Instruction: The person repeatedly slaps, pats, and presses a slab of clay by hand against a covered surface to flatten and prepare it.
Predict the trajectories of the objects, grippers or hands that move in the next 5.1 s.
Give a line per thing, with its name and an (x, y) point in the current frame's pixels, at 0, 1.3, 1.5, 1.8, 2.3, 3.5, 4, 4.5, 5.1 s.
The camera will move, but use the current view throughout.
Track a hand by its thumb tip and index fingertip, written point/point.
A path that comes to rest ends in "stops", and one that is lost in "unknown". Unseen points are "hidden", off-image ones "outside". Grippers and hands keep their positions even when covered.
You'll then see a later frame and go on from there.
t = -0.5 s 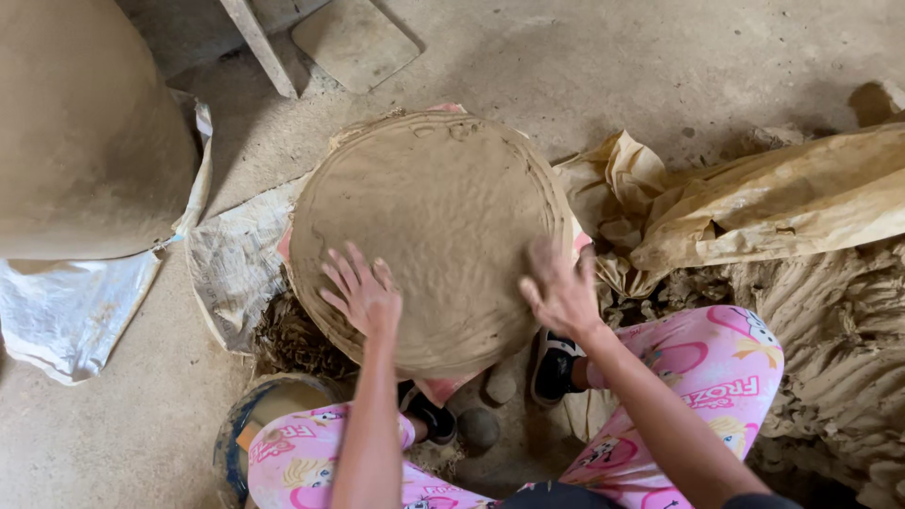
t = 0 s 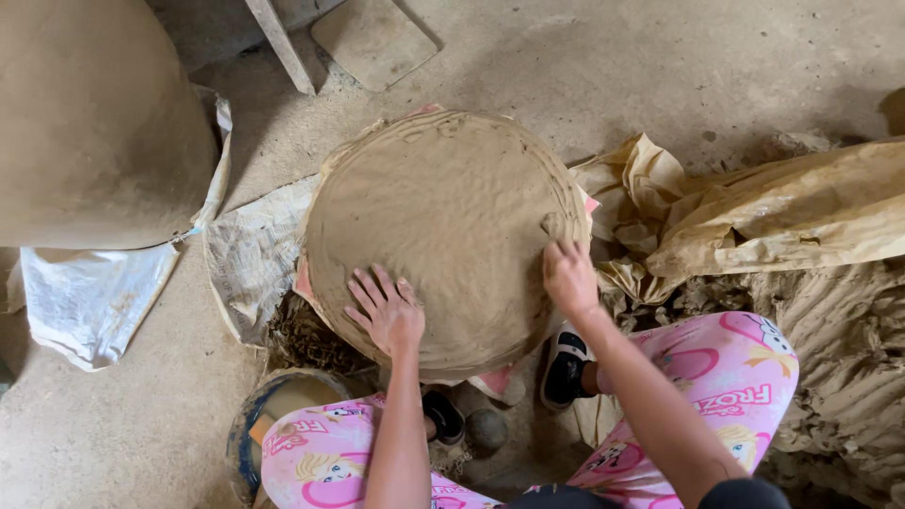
round flat clay slab: (445, 245) (432, 228) (436, 226) (444, 229) (435, 224) (450, 233) (437, 221) (442, 220) (436, 214)
left hand: (399, 281)/(372, 264) (271, 227)/(239, 206) (268, 232)/(235, 209) (266, 233)/(236, 213) (259, 235)/(228, 216) (251, 239)/(224, 224) stops
right hand: (536, 260)/(545, 250) (496, 226)/(528, 197) (480, 243)/(508, 204) (481, 251)/(505, 210) (474, 255)/(500, 214) (469, 250)/(492, 205) (462, 245)/(488, 197) (480, 249)/(503, 209) (485, 238)/(506, 207)

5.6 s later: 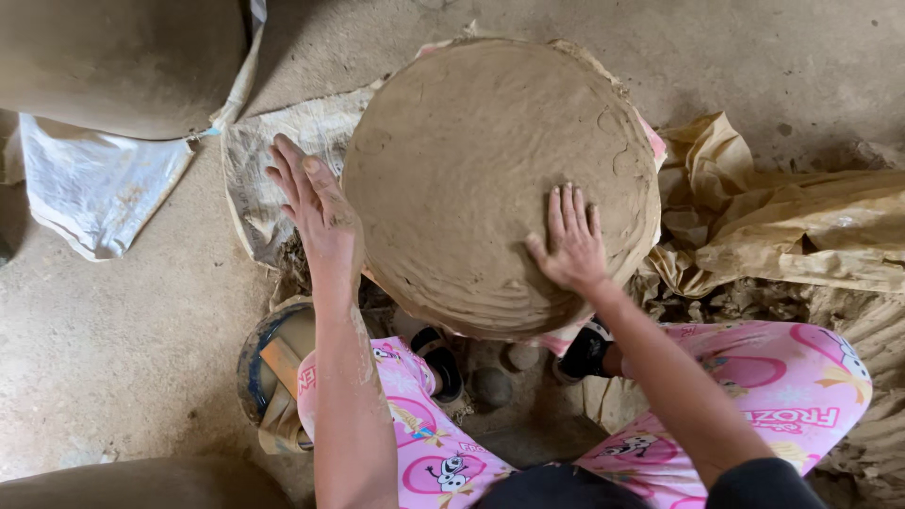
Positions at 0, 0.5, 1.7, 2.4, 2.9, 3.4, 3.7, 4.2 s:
right hand: (530, 221)/(568, 173) (532, 190)/(570, 147) (530, 218)/(555, 172) (527, 214)/(551, 171) (535, 209)/(553, 167) (516, 220)/(546, 169) (514, 222)/(539, 169) (510, 233)/(536, 184)

